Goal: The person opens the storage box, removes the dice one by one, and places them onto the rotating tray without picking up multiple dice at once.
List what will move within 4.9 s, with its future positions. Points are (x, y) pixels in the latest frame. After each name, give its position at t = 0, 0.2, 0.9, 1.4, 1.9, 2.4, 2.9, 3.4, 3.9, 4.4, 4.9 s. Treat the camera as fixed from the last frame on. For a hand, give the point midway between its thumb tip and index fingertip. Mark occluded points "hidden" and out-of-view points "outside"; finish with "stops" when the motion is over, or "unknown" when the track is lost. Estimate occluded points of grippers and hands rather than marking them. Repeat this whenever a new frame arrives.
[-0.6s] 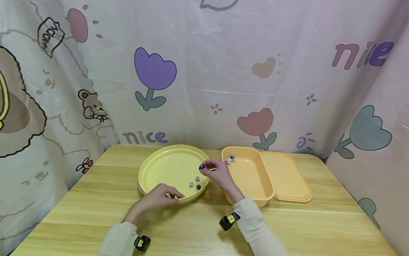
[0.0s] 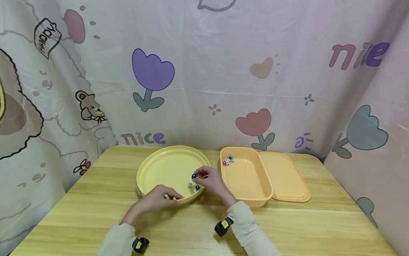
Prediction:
right hand: (189, 179) (189, 179) (191, 178) (192, 174) (202, 159) (218, 145) (229, 155) (230, 162) (231, 164) (232, 167) (227, 161)

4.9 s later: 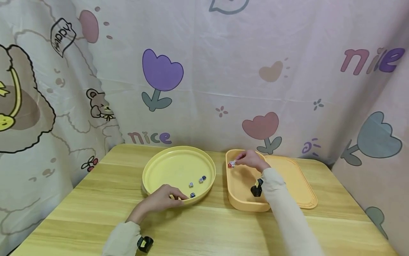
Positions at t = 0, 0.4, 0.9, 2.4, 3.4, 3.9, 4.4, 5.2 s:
white die: (233, 163) (228, 163) (215, 169) (198, 191) stops
right hand: (233, 164) (224, 166) (210, 172) (200, 176) (213, 165) (228, 148) (236, 154) (235, 166)

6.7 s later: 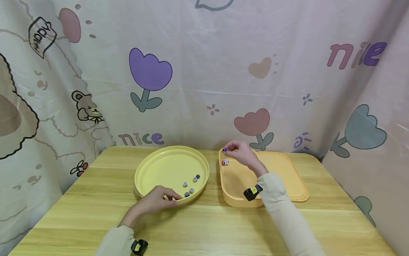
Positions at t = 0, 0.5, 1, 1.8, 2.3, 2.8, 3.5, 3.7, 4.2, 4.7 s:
blue die: (224, 150) (205, 165) (201, 169) (201, 171) (189, 185) stops
right hand: (220, 153) (201, 167) (196, 172) (196, 175) (198, 172) (198, 172) (212, 156) (219, 151) (225, 160) (223, 165)

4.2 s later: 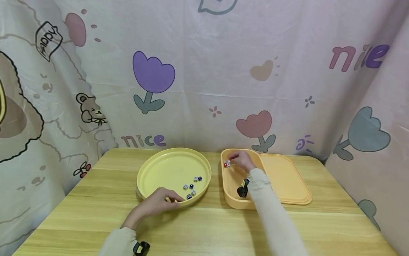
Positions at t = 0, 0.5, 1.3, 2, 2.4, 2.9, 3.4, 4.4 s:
white die: (229, 164) (229, 164) (228, 166) (231, 164) (232, 155) (223, 154) (209, 166) (201, 174)
right hand: (227, 162) (226, 167) (226, 170) (229, 167) (228, 158) (220, 157) (205, 168) (196, 177)

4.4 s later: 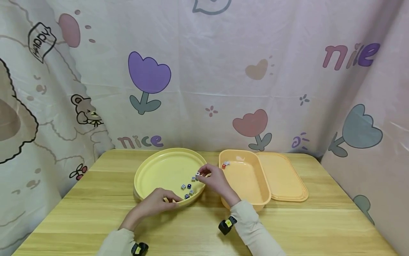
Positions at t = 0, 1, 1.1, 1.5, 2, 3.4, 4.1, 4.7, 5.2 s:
white die: (198, 174) (190, 188) stops
red die: (224, 166) (224, 166) (224, 166) (224, 166) (224, 166) (223, 166) (224, 167) (224, 160) (225, 154)
right hand: (193, 177) (194, 175) (194, 175) (195, 172) (213, 147) (221, 168) (221, 170) (222, 163) (222, 157)

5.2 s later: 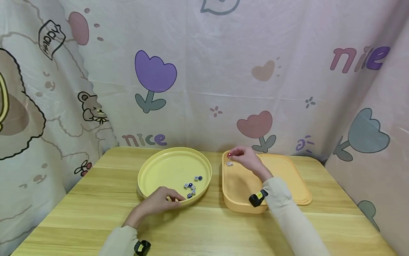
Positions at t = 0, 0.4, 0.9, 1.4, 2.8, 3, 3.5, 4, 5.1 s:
red die: (229, 155) (215, 162) (207, 172) (205, 175) (186, 181) stops
right hand: (226, 158) (211, 165) (203, 174) (201, 177) (205, 171) (213, 158) (227, 151) (229, 163) (230, 163)

